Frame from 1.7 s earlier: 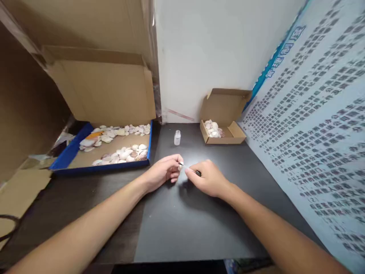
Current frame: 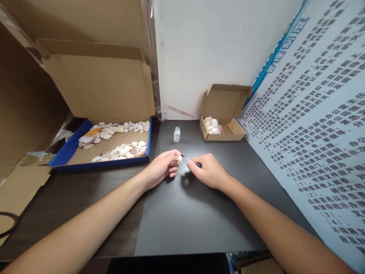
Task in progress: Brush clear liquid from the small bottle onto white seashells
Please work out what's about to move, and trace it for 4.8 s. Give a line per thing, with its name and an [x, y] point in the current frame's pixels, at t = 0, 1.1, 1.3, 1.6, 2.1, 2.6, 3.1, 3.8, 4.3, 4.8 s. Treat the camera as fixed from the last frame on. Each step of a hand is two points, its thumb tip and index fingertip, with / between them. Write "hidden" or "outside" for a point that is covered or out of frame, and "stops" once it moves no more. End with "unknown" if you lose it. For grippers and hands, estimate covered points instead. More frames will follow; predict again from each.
right hand: [189, 163]/[203, 172] [188, 166]/[201, 174] [188, 165]/[201, 173] [186, 170]/[199, 179] [189, 163]/[201, 173] [188, 165]/[202, 172] [185, 171]/[199, 177] [188, 166]/[202, 172] [185, 172]/[200, 179] [188, 167]/[200, 177]

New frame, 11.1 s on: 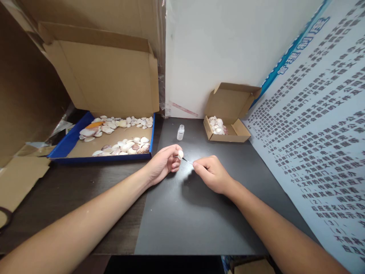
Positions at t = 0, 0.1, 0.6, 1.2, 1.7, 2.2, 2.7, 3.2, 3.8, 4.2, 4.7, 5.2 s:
small white seashell: [181, 154] [180, 155] [182, 154] [181, 158] [182, 160] [183, 163] stops
thin brush with black cap handle: [192, 164] [192, 162] [189, 163] [198, 137] [190, 119] stops
left hand: [181, 154]/[179, 155] [181, 154]/[179, 155] [184, 155]/[180, 156] [183, 158]/[180, 157] [184, 160]/[181, 161] [183, 162]/[182, 162] stops
right hand: [194, 165]/[207, 172] [194, 165]/[208, 171] [191, 165]/[203, 173] [199, 138]/[201, 140] [188, 117]/[191, 121] [185, 119]/[187, 121] [184, 121]/[185, 123] [184, 117]/[186, 123] [181, 119]/[182, 123] [182, 118]/[184, 123] [184, 115]/[185, 121] [186, 113]/[188, 120]

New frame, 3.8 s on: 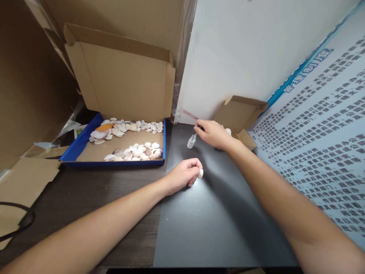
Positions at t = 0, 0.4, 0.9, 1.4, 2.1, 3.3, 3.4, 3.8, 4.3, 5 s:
right hand: [196, 128]/[196, 131] [196, 126]/[196, 131] [198, 124]/[198, 129] [201, 122]/[202, 128] [198, 125]/[198, 128] [197, 127]/[197, 132] [197, 125]/[198, 132] [197, 127]/[196, 127] [197, 125]/[197, 128] [200, 122]/[201, 126]

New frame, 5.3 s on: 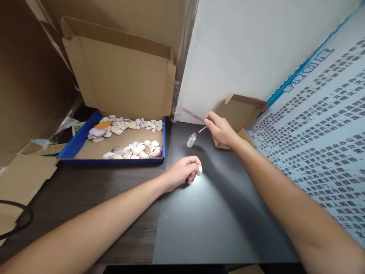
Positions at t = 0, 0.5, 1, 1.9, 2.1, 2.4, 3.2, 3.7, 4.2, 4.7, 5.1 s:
small white seashell: [200, 170] [199, 167] [201, 170] [201, 165] stops
thin brush with black cap handle: [205, 128] [216, 163] [214, 168] [214, 171] [213, 169] [214, 170] [212, 168] [211, 170] [213, 168] stops
left hand: [201, 170]/[199, 170] [200, 167]/[198, 167] [202, 170]/[200, 170] [203, 165]/[199, 166] [201, 164]/[198, 165] [200, 164]/[198, 165] [199, 162]/[197, 165] [200, 162]/[196, 163] [200, 162]/[196, 162] [200, 163]/[196, 163] [202, 164]/[198, 164]
right hand: [205, 120]/[207, 124] [223, 158]/[220, 159] [216, 166]/[219, 167] [214, 169]/[221, 172] [214, 167]/[222, 172] [215, 168]/[223, 173] [213, 169]/[220, 172] [211, 165]/[214, 172] [215, 162]/[220, 170] [215, 165]/[219, 172] [218, 164]/[222, 172]

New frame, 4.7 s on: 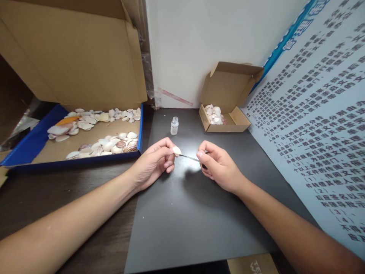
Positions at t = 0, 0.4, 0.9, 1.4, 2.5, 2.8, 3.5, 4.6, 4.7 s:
small white seashell: [177, 151] [178, 153] [178, 154] [178, 155] [180, 158] [179, 156] [179, 157] [175, 150] [177, 153]
thin brush with black cap handle: [194, 159] [195, 158] [191, 160] [192, 161] [195, 158] [196, 158] [196, 159] [198, 153] [196, 152]
left hand: [178, 152]/[172, 153] [179, 153]/[175, 154] [180, 154]/[175, 155] [180, 155]/[176, 156] [182, 157]/[179, 158] [181, 156]/[177, 157] stops
right hand: [195, 152]/[202, 160] [198, 151]/[204, 159] [192, 160]/[201, 166] [192, 160]/[201, 166] [197, 153]/[204, 162] [200, 150]/[205, 162] [198, 154]/[204, 162] [204, 146]/[200, 157] [201, 149]/[200, 158]

